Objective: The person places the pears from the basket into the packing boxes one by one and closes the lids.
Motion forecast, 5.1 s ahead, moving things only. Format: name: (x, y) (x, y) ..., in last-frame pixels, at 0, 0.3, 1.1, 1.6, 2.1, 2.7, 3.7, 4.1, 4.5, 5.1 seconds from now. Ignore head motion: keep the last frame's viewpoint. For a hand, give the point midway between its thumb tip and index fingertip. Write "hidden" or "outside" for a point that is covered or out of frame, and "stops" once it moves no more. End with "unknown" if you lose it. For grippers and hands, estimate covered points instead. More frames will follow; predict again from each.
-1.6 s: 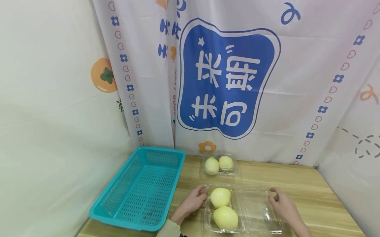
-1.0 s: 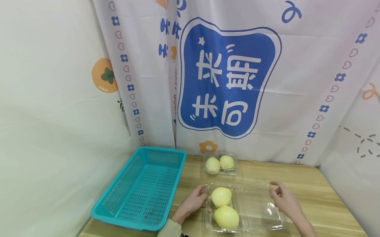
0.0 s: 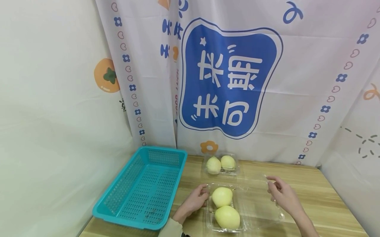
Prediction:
right hand: (261, 179) (260, 178) (254, 177) (248, 176) (240, 179) (234, 184) (233, 187) (231, 188) stops

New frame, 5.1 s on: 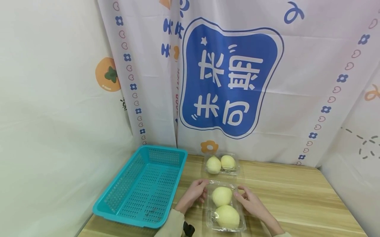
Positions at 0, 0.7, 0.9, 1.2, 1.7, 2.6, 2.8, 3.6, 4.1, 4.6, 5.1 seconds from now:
left hand: (203, 181) (203, 185) (203, 185) (203, 185) (203, 186) (202, 188) (202, 189) (205, 200) (207, 210) (206, 211) unknown

